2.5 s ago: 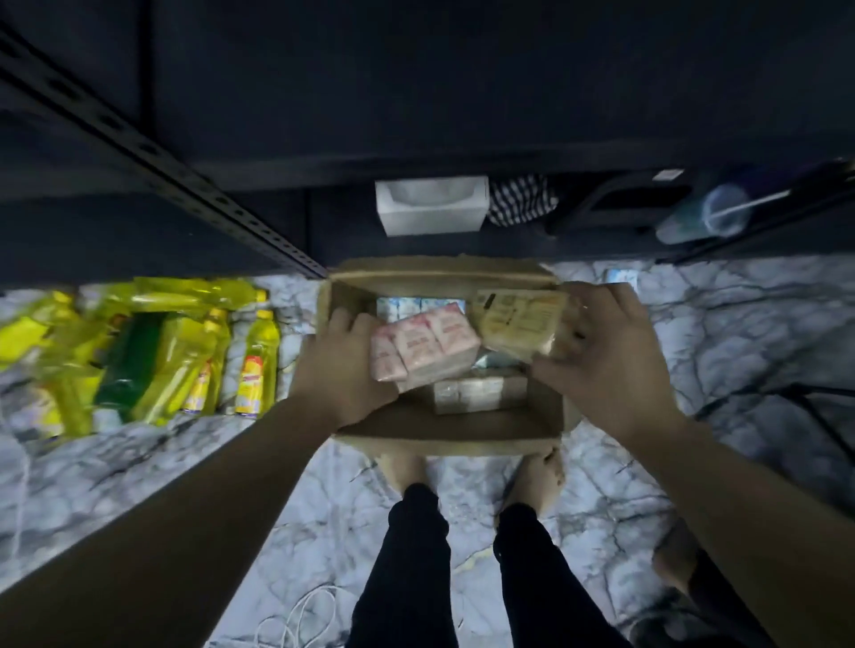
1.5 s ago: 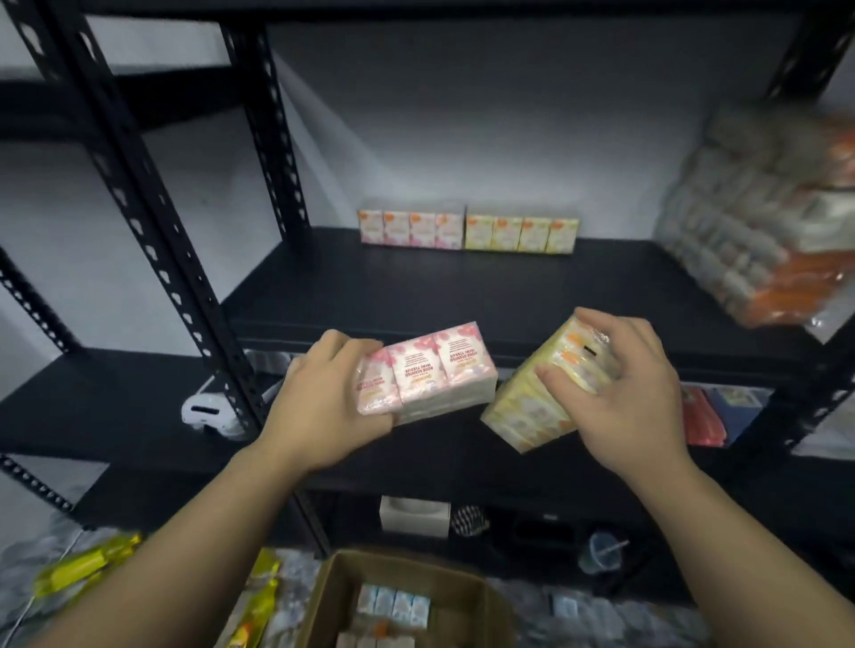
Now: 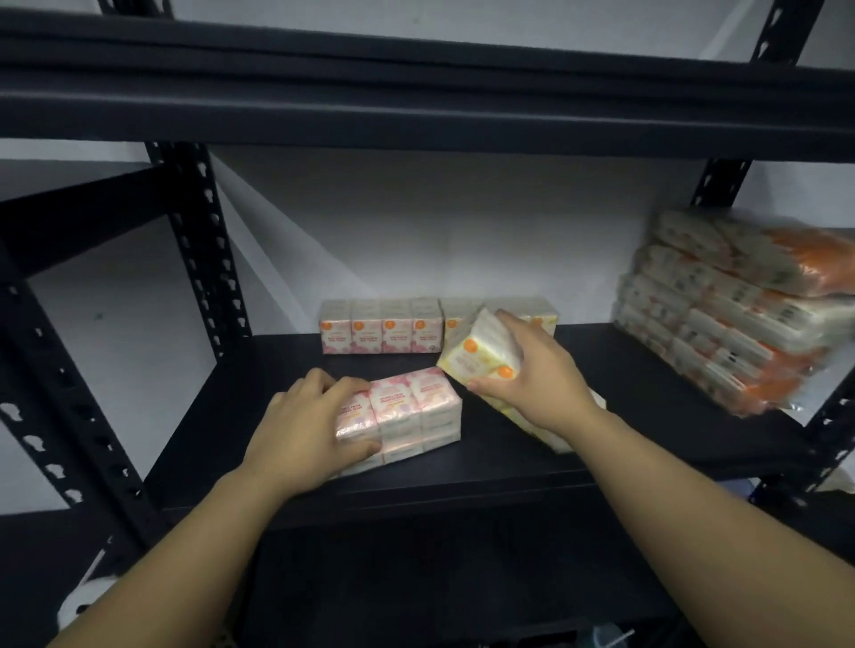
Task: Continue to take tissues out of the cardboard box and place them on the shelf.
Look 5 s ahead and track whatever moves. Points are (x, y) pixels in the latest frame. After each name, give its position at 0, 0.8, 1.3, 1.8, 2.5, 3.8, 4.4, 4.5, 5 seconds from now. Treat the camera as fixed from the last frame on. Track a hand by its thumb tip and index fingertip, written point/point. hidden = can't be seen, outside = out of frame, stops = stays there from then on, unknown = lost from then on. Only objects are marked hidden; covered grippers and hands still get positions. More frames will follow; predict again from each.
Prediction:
pink tissue multipack: (387, 421) (389, 420) (367, 437) (396, 441) (377, 414) (369, 415) (352, 406) (355, 403) (385, 387)
yellow tissue multipack: (514, 381) (544, 395) (561, 396) stops
left hand: (383, 439)/(368, 376) (394, 417)/(360, 379) (371, 419)/(363, 392) (362, 433)/(364, 380) (336, 402)/(320, 394) (382, 426)/(348, 388) (291, 402)/(254, 394) (286, 389)/(250, 391) (329, 410)/(307, 376)
right hand: (467, 381)/(499, 308) (481, 385)/(489, 342) (411, 401)/(421, 368) (382, 391)/(394, 388) (409, 406)/(423, 362) (389, 393)/(379, 389) (394, 411)/(381, 379) (396, 413)/(384, 382) (441, 379)/(455, 370)

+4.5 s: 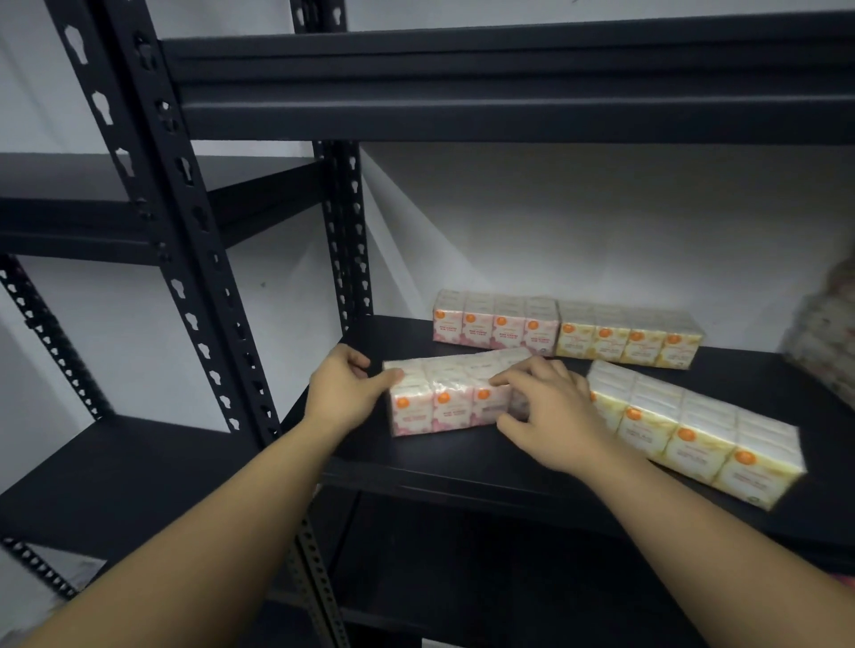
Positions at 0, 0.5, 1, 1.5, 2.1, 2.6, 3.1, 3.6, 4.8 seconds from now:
pink tissue multipack: (458, 393) (488, 383) (491, 355) (490, 350) stops
yellow tissue multipack: (692, 432) (692, 432) (692, 432) (692, 432) (692, 432) (670, 416) (640, 377) (629, 364) (638, 364)
left hand: (398, 368)/(368, 365) (433, 395)/(417, 359) (440, 357)/(425, 347) (435, 354)/(426, 346) (436, 352)/(427, 342) (439, 355)/(427, 342) (437, 354)/(427, 343) (457, 358)/(434, 342) (478, 353)/(437, 334)
right hand: (498, 410)/(490, 377) (550, 384)/(566, 378) (554, 364)/(563, 347) (550, 355)/(558, 339) (548, 358)/(569, 323) (601, 399)/(643, 370) (592, 387)/(613, 337) (577, 375)/(602, 329) (581, 381)/(627, 321)

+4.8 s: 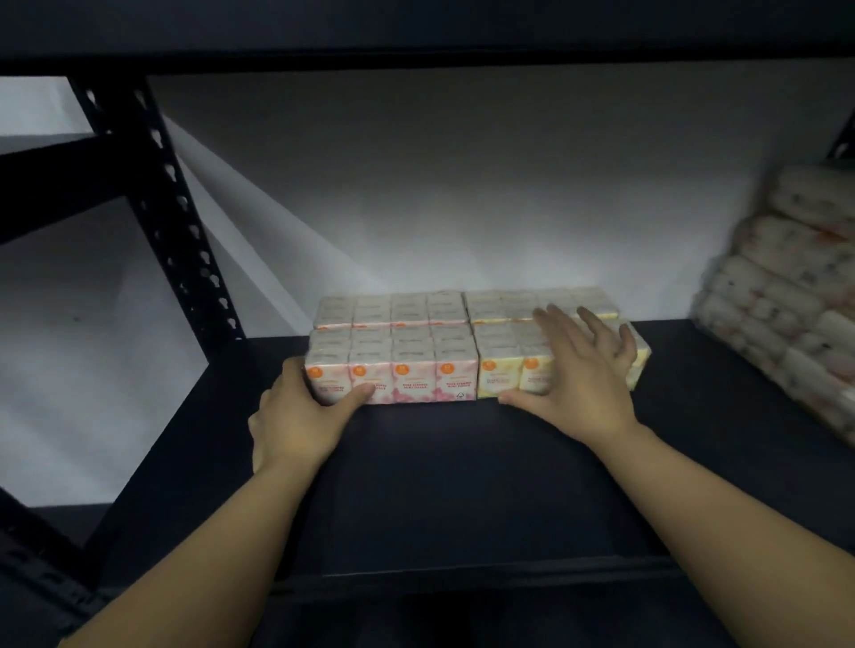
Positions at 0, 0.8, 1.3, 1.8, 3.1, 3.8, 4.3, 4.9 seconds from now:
left hand: (372, 382)/(319, 361) (370, 469)/(313, 420) outside/(336, 629) outside outside outside outside outside
right hand: (499, 395)/(541, 313) (567, 514)/(582, 457) outside/(612, 642) outside outside outside outside outside

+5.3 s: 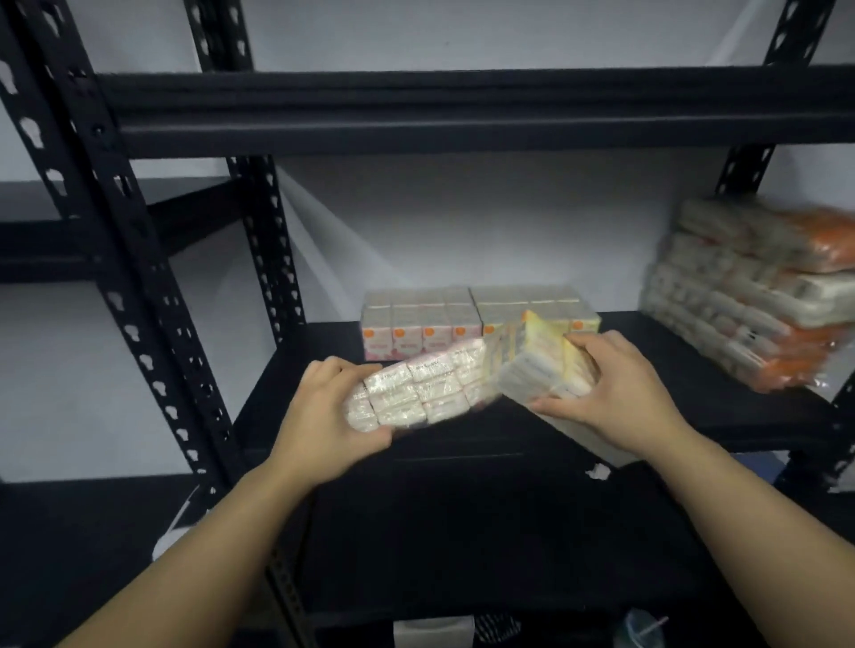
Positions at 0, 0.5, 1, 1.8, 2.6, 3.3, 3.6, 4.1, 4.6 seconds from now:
pink tissue multipack: (418, 387) (410, 399) (412, 388) (416, 392) (415, 391) (415, 388) (415, 382) (422, 362) (427, 357)
yellow tissue multipack: (554, 381) (582, 387) (587, 379) stops
left hand: (400, 432)/(388, 369) (385, 402)/(385, 368) (469, 392)/(441, 348) (438, 408)/(426, 367) (446, 397)/(432, 372) (407, 402)/(406, 356) (376, 393)/(369, 357) (389, 372)/(368, 335) (386, 365)/(368, 336)
right hand: (534, 406)/(556, 341) (537, 403)/(544, 346) (545, 397)/(547, 339) (463, 401)/(444, 346) (462, 403)/(451, 368) (462, 400)/(451, 361) (451, 386)/(442, 347) (470, 368)/(477, 342) (475, 357)/(480, 337)

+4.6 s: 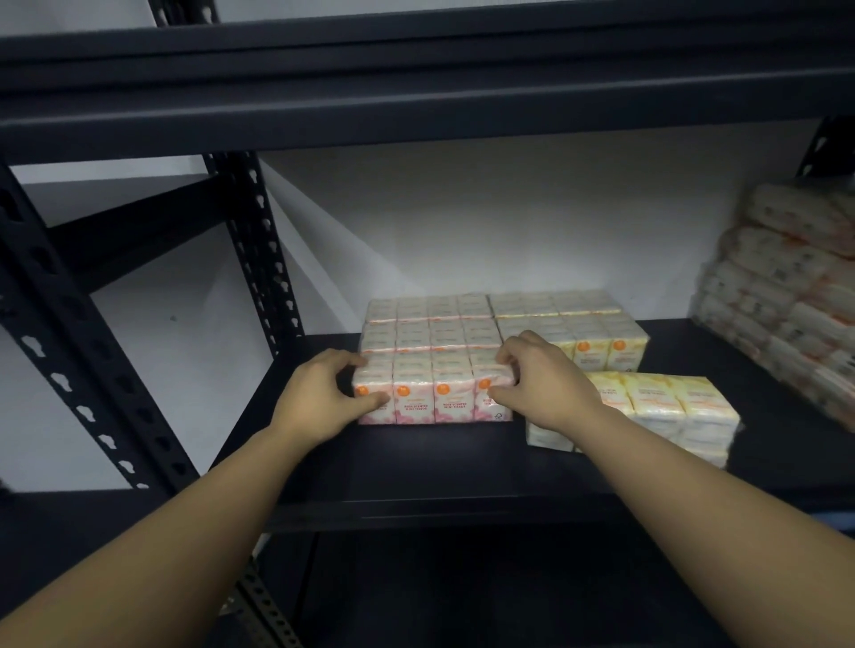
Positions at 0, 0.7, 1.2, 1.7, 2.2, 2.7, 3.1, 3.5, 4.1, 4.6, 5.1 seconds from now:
yellow tissue multipack: (632, 415) (632, 415) (635, 420) (660, 415) (670, 437) (663, 417) (651, 410) (644, 415) (580, 381) (585, 382) (593, 385)
left hand: (385, 397)/(365, 360) (451, 395)/(433, 354) (576, 403)/(559, 359) (608, 438)/(589, 363) (621, 428)/(597, 396) (605, 423)/(569, 389) (600, 403)/(562, 370) (571, 419)/(560, 401) (469, 410)/(471, 371) (469, 420)/(472, 372) (491, 482)/(490, 455)
right hand: (493, 387)/(498, 361) (522, 319)/(534, 314) (664, 392)/(664, 386) (699, 417)/(709, 386) (700, 467)/(735, 391) (720, 420)/(759, 403) (719, 403)/(737, 393) (675, 437)/(715, 369) (604, 391)/(627, 353) (604, 399)/(639, 355) (568, 476)/(577, 456)

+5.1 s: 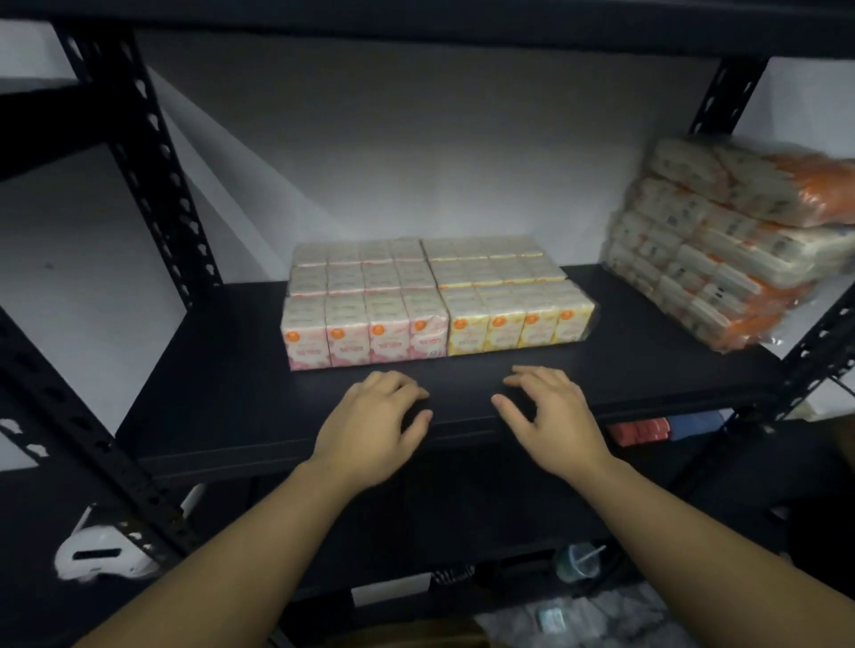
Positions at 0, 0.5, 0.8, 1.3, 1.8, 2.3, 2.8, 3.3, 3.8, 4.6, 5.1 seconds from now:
blue and white tissue multipack: hidden outside outside outside outside outside outside outside outside (552, 590) (444, 429)
pale teal tissue pack with orange label: hidden outside outside outside outside outside outside outside outside (641, 465) (583, 351)
left hand: (429, 408)/(428, 386) (431, 566)/(415, 490) outside outside outside outside outside outside outside/(365, 640) (463, 542)/(414, 448) (409, 435)/(371, 346)
right hand: (497, 398)/(505, 381) (493, 549)/(503, 488) outside outside outside outside outside outside outside (651, 529)/(670, 454) (589, 394)/(611, 318)

